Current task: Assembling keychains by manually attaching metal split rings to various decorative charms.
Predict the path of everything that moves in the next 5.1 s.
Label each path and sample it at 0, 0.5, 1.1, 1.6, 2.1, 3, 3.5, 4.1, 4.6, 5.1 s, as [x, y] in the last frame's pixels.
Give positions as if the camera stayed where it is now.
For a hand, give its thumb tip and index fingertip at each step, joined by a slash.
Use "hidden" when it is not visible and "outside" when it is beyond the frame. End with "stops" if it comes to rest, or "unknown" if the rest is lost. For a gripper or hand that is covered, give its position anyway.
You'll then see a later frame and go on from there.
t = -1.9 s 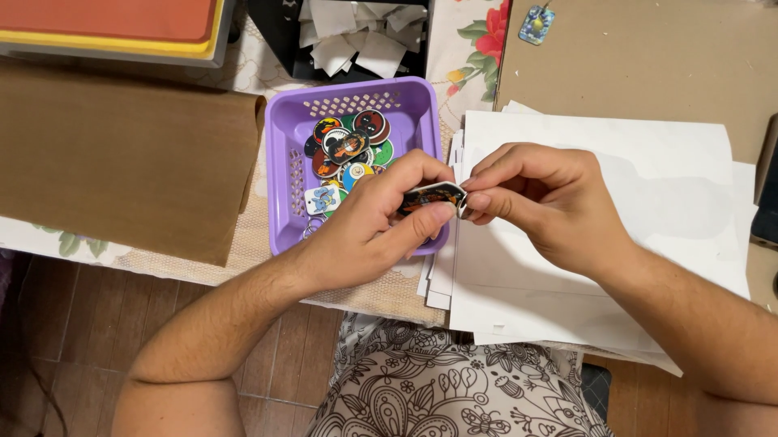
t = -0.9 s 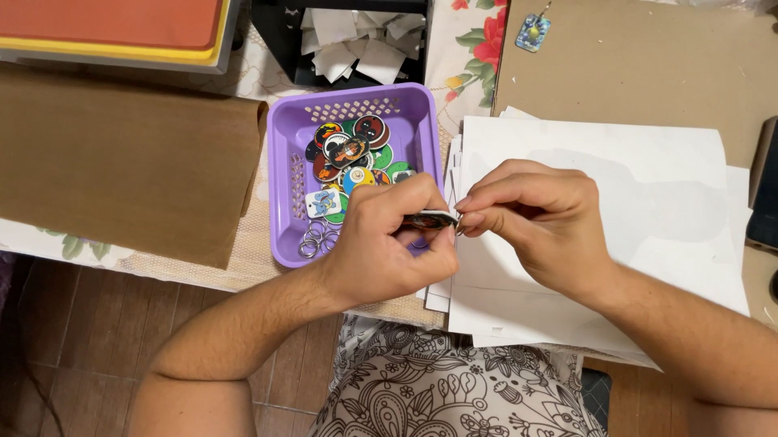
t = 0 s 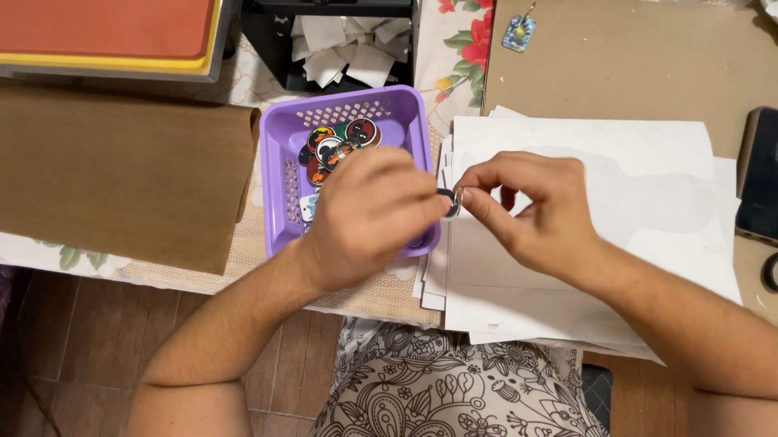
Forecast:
black dog-tag charm with orange figure: [445, 203] [429, 212] [505, 132] [542, 41] stops
metal split ring: [458, 199] [455, 208] [517, 108] [556, 15] stops
round white charm with yellow and brown design: hidden hidden hidden [364, 219] [364, 219] [348, 186] [345, 175] [380, 185] [411, 177] [415, 170]
metal split ring: hidden hidden hidden hidden hidden hidden hidden [422, 169] [441, 164] [445, 167]
left hand: [435, 209]/[442, 200] [448, 214]/[442, 206] [437, 202]/[432, 176] [387, 188]/[385, 172] [371, 199]/[370, 196] [356, 194]/[353, 186] [347, 176]/[348, 155] [389, 187]/[378, 161] [418, 184]/[413, 160] [420, 177]/[427, 162]
right hand: [461, 190]/[465, 198] [460, 196]/[462, 201] [516, 115]/[518, 114] [562, 8]/[575, 11] [462, 97]/[463, 83] [391, 237]/[373, 231] [375, 231]/[368, 225] [428, 169]/[419, 162] [444, 164]/[433, 143] [454, 167]/[446, 146]

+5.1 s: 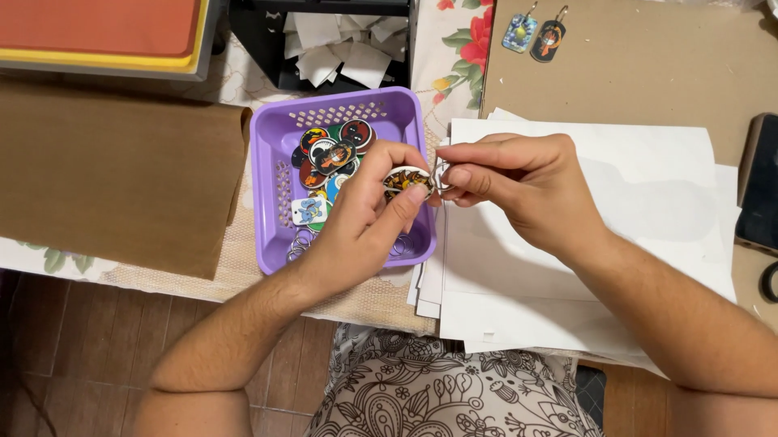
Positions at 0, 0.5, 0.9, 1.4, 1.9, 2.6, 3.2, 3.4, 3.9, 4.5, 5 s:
round white charm with yellow and brown design: [408, 183] [417, 179] [412, 183] [413, 195] [408, 202] [410, 215] [419, 219] [421, 229] [420, 221] [425, 219] [462, 179]
metal split ring: [441, 176] [441, 177] [437, 181] [438, 192] [434, 201] [432, 210] [444, 222] [445, 218] [445, 232] [450, 219] [487, 157]
left hand: [415, 188]/[423, 172] [417, 186]/[427, 173] [418, 185]/[429, 170] [417, 198]/[430, 184] [415, 210]/[420, 192] [423, 216]/[421, 208] [434, 221]/[426, 212] [422, 226]/[428, 221] [440, 226]/[432, 211] [440, 221]/[435, 215] [439, 208]/[437, 189]
right hand: [450, 176]/[443, 154] [446, 172]/[438, 162] [443, 178]/[438, 166] [444, 185]/[440, 176] [441, 193]/[436, 183] [440, 199]/[435, 193] [454, 207]/[441, 202] [464, 196]/[459, 198] [456, 208]/[444, 200] [452, 204]/[451, 212] [492, 172]/[489, 172]

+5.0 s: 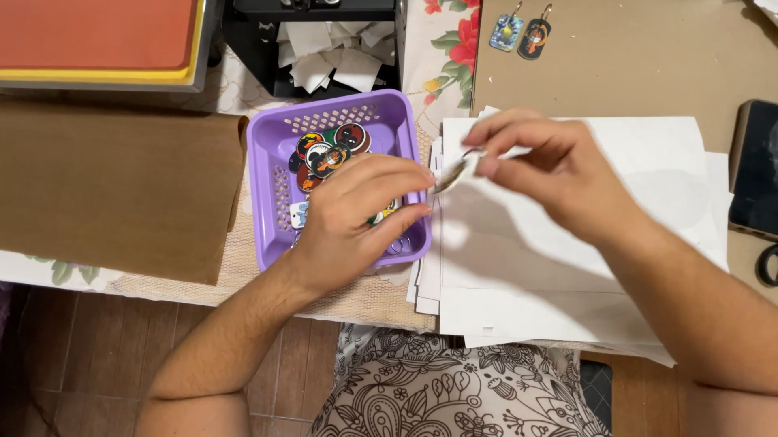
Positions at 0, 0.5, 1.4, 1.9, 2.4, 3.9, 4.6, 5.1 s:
round white charm with yellow and brown design: [451, 176] [576, 44] [568, 36] stops
metal split ring: [473, 153] [581, 23] [577, 18] stops
dark green dog-tag charm: hidden hidden [366, 212] [348, 197] [322, 159] [362, 162] [387, 187] [375, 189]
left hand: [431, 206]/[428, 187] [382, 205]/[387, 196] [352, 220]/[350, 210] [346, 213]/[348, 193] [333, 154]/[322, 145] [364, 158]/[353, 153] [402, 192]/[411, 178] [411, 192]/[406, 184]
right hand: [482, 169]/[479, 169] [585, 12]/[577, 21] [396, 196]/[393, 193] [365, 217]/[372, 231] [369, 232]/[357, 215] [423, 166]/[418, 155] [420, 183]/[422, 172] [427, 182]/[421, 162]

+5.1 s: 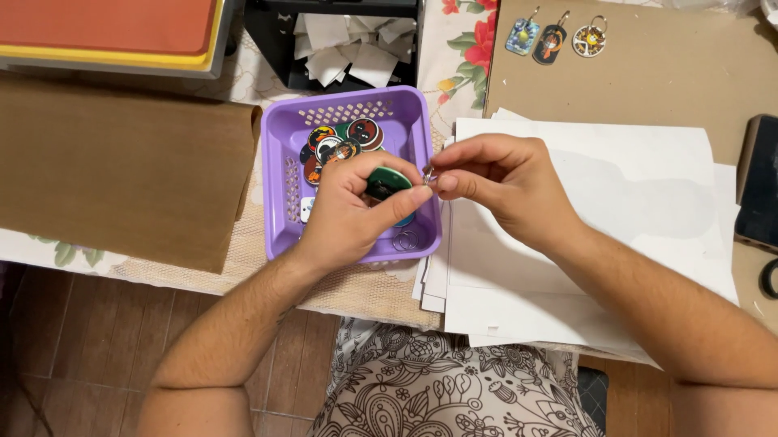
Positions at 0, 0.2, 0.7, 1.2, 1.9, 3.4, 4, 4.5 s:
dark green dog-tag charm: [389, 183] [390, 184] [389, 183] [390, 179] [424, 195] [429, 202] [434, 200] [450, 203]
metal split ring: [429, 176] [431, 178] [430, 183] [430, 184] [445, 197] [445, 198] [447, 193] [454, 192]
left hand: [425, 188]/[420, 180] [429, 193]/[424, 185] [426, 196]/[421, 188] [425, 192]/[422, 184] [427, 198]/[442, 184] [441, 205]/[446, 195] [443, 199]/[445, 194] [448, 204]/[451, 202]
right hand: [439, 180]/[435, 160] [439, 183]/[434, 167] [438, 182]/[435, 174] [440, 180]/[436, 174] [448, 191]/[446, 183] [457, 190]/[447, 183] [454, 183]/[443, 165] [462, 189]/[457, 196]

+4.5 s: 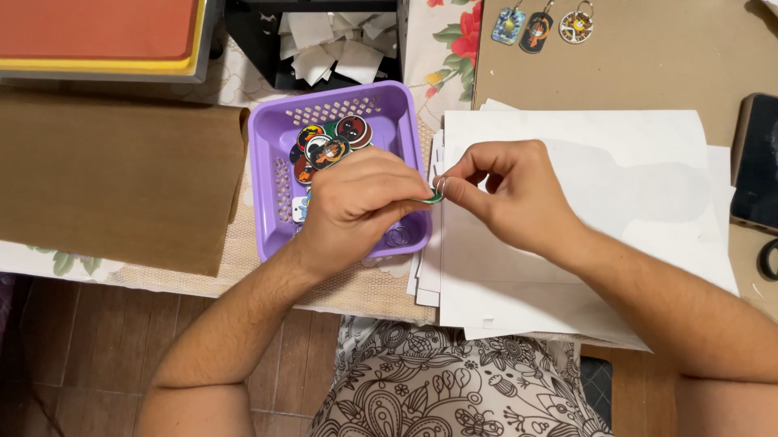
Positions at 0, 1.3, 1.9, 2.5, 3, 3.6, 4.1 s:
dark green dog-tag charm: [429, 198] [609, 31] stops
metal split ring: [440, 187] hidden [626, 3] stops
round blue and yellow charm: hidden [385, 206] hidden hidden [383, 175] [428, 162] [481, 152]
metal split ring: hidden hidden hidden hidden hidden [435, 150] [506, 149]
left hand: [434, 199]/[437, 198] [351, 191]/[355, 188] [344, 247]/[344, 231] [338, 239]/[332, 231] [365, 192]/[363, 183] [433, 184]/[410, 138] [483, 158]/[483, 149]
right hand: [450, 184]/[446, 191] [622, 6]/[653, 2] [389, 218]/[391, 234] [369, 196]/[367, 200] [379, 167]/[378, 164] [442, 148]/[434, 155] [526, 135]/[520, 149]

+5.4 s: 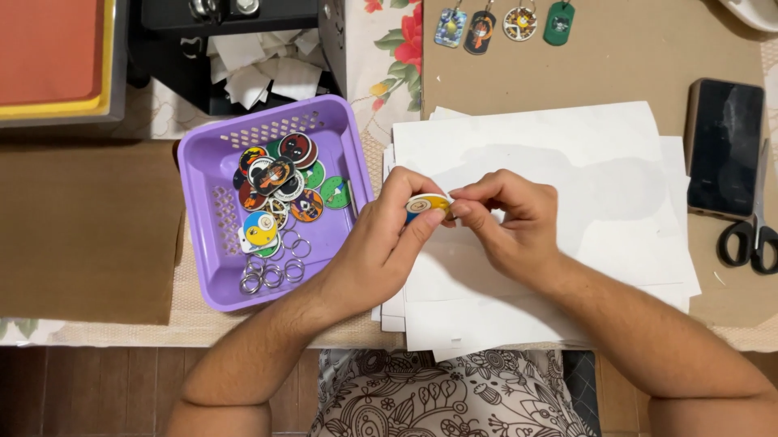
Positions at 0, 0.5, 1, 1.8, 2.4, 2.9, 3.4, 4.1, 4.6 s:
round blue and yellow charm: [428, 208] [432, 216] [432, 230] [483, 200] [521, 170] [507, 180] [634, 38] [619, 19] hidden
metal split ring: [452, 210] [454, 214] [448, 230] [491, 194] [521, 170] [511, 172] [632, 8] outside hidden
left hand: [436, 210]/[435, 201] [441, 221]/[442, 208] [438, 234]/[432, 226] [472, 198]/[490, 206] [518, 182]/[516, 195] [493, 177]/[511, 193] [469, 165]/[481, 137] [514, 143]/[509, 111] [561, 178]/[538, 125]
right hand: [456, 204]/[457, 199] [460, 207]/[460, 204] [457, 212]/[449, 214] [499, 180]/[495, 184] [527, 157]/[521, 172] [520, 164]/[520, 173] [638, 6]/[644, 21] [666, 65]/[655, 55] [569, 348]/[531, 351]

